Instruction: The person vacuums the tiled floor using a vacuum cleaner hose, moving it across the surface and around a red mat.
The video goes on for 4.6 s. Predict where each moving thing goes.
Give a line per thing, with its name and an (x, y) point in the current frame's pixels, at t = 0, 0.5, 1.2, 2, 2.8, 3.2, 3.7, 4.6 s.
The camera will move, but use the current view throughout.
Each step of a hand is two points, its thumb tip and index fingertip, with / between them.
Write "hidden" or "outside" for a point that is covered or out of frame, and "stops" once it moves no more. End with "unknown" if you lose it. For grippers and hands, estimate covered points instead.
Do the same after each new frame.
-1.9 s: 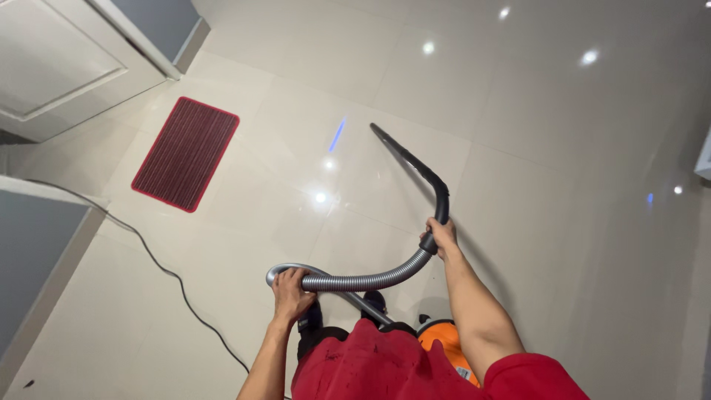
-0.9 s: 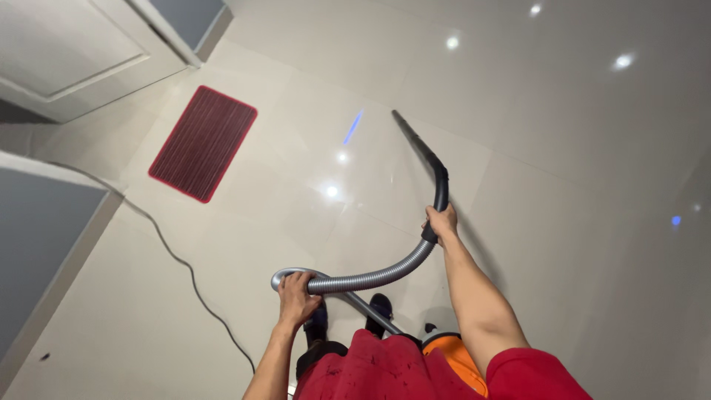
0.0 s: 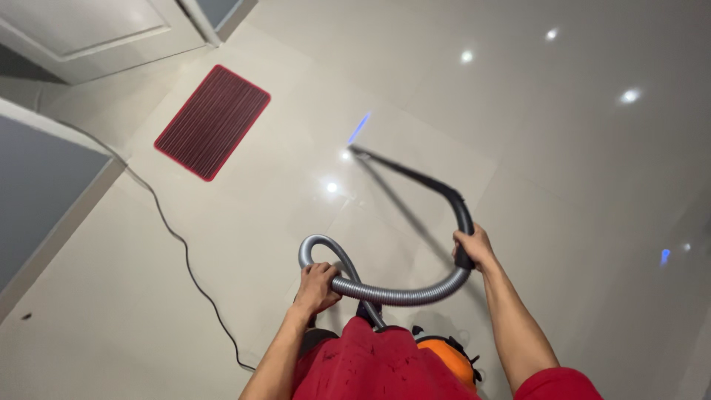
grey vacuum hose with black nozzle: (455, 278) (441, 274) (416, 269) (404, 266) (394, 248) (387, 249) (374, 233) (362, 215)
left hand: (337, 290)/(338, 274) (322, 306)/(322, 289) (295, 314)/(297, 293) (285, 319)/(288, 300) (281, 307)/(285, 289) (278, 305)/(287, 286) (283, 310)/(284, 294) (263, 290)/(259, 272)
right hand: (455, 236)/(457, 234) (433, 231)/(437, 226) (416, 226)/(419, 225) (403, 225)/(405, 224) (391, 206)/(394, 205) (377, 211)/(379, 208) (368, 193)/(371, 191) (346, 179)/(350, 176)

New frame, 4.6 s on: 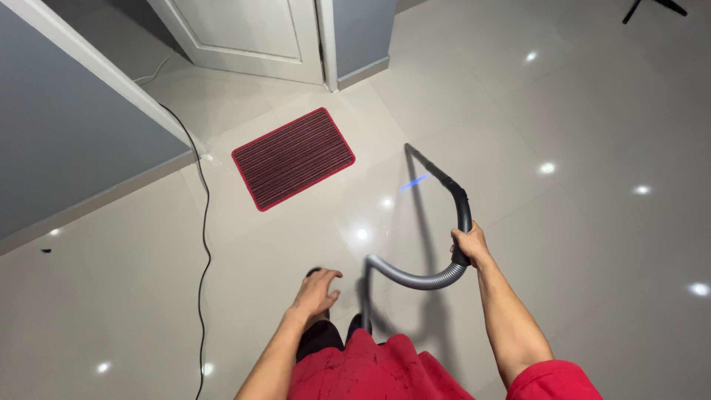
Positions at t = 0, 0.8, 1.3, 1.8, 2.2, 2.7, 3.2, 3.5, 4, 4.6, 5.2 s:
grey vacuum hose with black nozzle: (454, 272) (429, 273) (409, 235) (371, 206) (353, 178) (364, 173) (382, 140) (405, 167) (378, 142) (330, 163) (308, 155)
left hand: (336, 295)/(339, 277) (307, 250)/(311, 235) (339, 210)/(345, 194) (375, 178)/(357, 159) (344, 149)/(324, 139) (356, 159)/(339, 136) (378, 141)/(370, 113) (398, 162)/(397, 140) (375, 142)/(363, 118) (325, 152)/(318, 138) (300, 156)/(293, 137)
right hand: (455, 233)/(459, 231) (419, 234)/(428, 227) (398, 197)/(413, 191) (357, 213)/(373, 187) (344, 185)/(353, 173) (355, 181)/(365, 170) (371, 142)/(380, 144) (392, 167)/(399, 172) (368, 148)/(378, 146) (325, 173)/(333, 164) (302, 167)/(313, 159)

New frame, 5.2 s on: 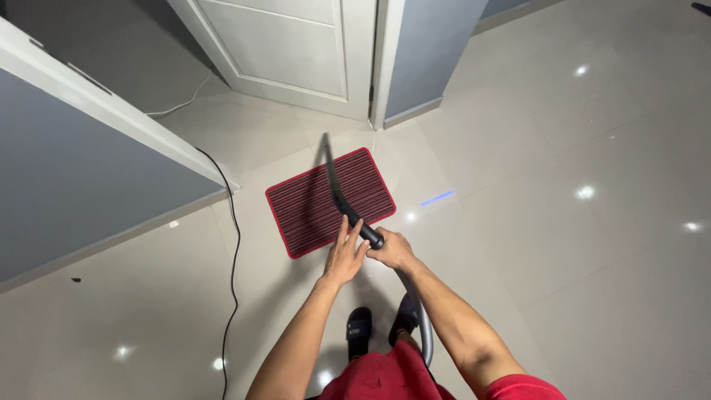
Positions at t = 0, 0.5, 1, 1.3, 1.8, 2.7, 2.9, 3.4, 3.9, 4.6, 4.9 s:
grey vacuum hose with black nozzle: (374, 239) (393, 238) (422, 248) (447, 232) (482, 223) (492, 251) (496, 250) (509, 283) (507, 276) (514, 253) (505, 249)
left hand: (368, 244)/(360, 220) (384, 251)/(381, 226) (415, 250)/(415, 225) (435, 250)/(436, 226) (459, 250)/(456, 225) (488, 252)/(491, 228) (498, 260)/(502, 239) (502, 280)/(513, 260) (502, 268)/(516, 251) (500, 247)/(510, 228) (502, 247)/(514, 229)
right hand: (367, 252)/(377, 240) (381, 249)/(392, 236) (410, 251)/(422, 246) (436, 238)/(446, 231) (471, 225)/(477, 222) (479, 253)/(483, 250) (480, 248)/(490, 247) (493, 284)/(498, 283) (492, 278)/(497, 275) (504, 250)/(513, 248) (487, 245)/(494, 246)

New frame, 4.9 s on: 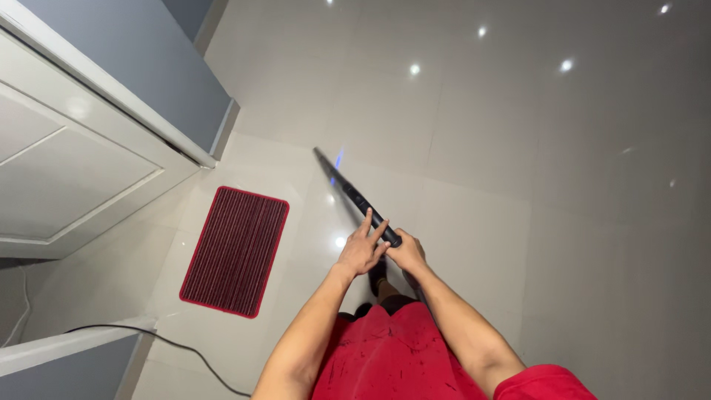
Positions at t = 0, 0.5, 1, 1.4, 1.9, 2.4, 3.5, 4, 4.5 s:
grey vacuum hose with black nozzle: (393, 239) (399, 257) (420, 280) (436, 293) (487, 321) (471, 339) (468, 376) outside outside
left hand: (387, 243)/(386, 219) (395, 252)/(398, 231) (420, 273)/(428, 252) (432, 283)/(439, 262) (424, 305)/(431, 283) (421, 354)/(446, 332) (310, 364)/(311, 345) (320, 371)/(310, 353) (323, 382)/(313, 368)
right hand: (380, 246)/(387, 239) (388, 261)/(397, 257) (407, 276)/(421, 272) (422, 293)/(427, 292) (487, 292)/(494, 294) (468, 313)/(471, 315) (483, 346)/(483, 346) (497, 384)/(492, 386) (508, 399)/outside

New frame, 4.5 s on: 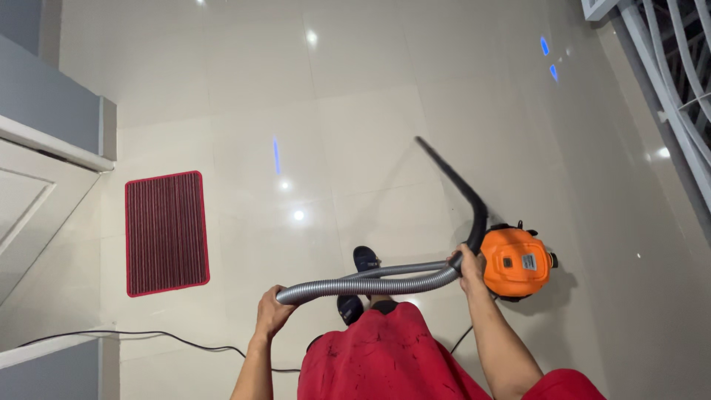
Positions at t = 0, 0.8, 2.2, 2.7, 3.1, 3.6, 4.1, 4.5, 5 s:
grey vacuum hose with black nozzle: (447, 276) (458, 336) (435, 381) (394, 399) (383, 371) (365, 363) (367, 340) (357, 327) (388, 294)
orange vacuum cleaner canister: (513, 262) (513, 262) (513, 262) (513, 262) (513, 262) (438, 369) (403, 391) (406, 392) (428, 354)
left hand: (299, 299)/(287, 294) (300, 314)/(295, 306) (279, 399)/(272, 387) outside outside outside outside outside (282, 392)/(265, 385)
right hand: (457, 245)/(459, 248) (471, 303)/(471, 305) (429, 336)/(433, 333) (372, 359)/(378, 345) (363, 332)/(371, 322) (343, 324)/(349, 317) (341, 309)/(346, 298) (323, 302)/(328, 292) (347, 279)/(346, 270)

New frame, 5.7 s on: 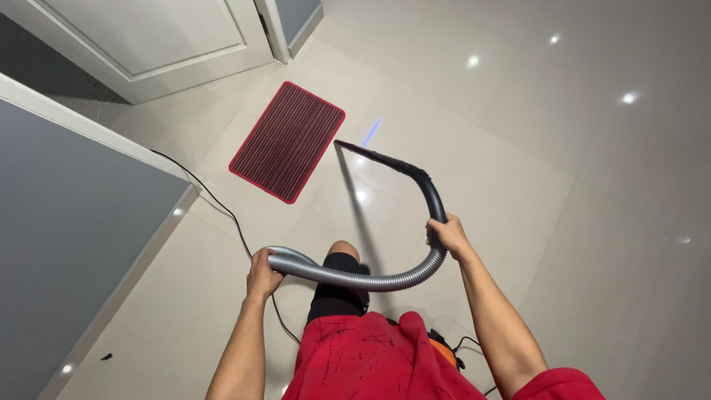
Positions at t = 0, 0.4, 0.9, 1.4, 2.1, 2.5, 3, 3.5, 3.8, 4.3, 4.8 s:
grey vacuum hose with black nozzle: (433, 262) (429, 261) (420, 258) (407, 255) (390, 208) (376, 193) (355, 143) (349, 175) (354, 188) (349, 213) (352, 220)
left hand: (287, 270)/(273, 252) (284, 265)/(275, 247) (272, 251)/(264, 231) (264, 255)/(256, 232) (216, 263)/(236, 260) (219, 256)/(231, 254) (210, 271)/(227, 266) (200, 289)/(216, 284) (198, 301)/(218, 294) (210, 323)/(225, 319) (209, 326)/(225, 321)
right hand: (430, 222)/(431, 225) (430, 220)/(433, 223) (423, 220)/(427, 222) (408, 216)/(411, 217) (387, 176)/(391, 176) (360, 158)/(364, 155) (341, 108)/(347, 99) (323, 141)/(329, 137) (324, 148)/(330, 147) (309, 174)/(321, 165) (310, 179)/(323, 174)

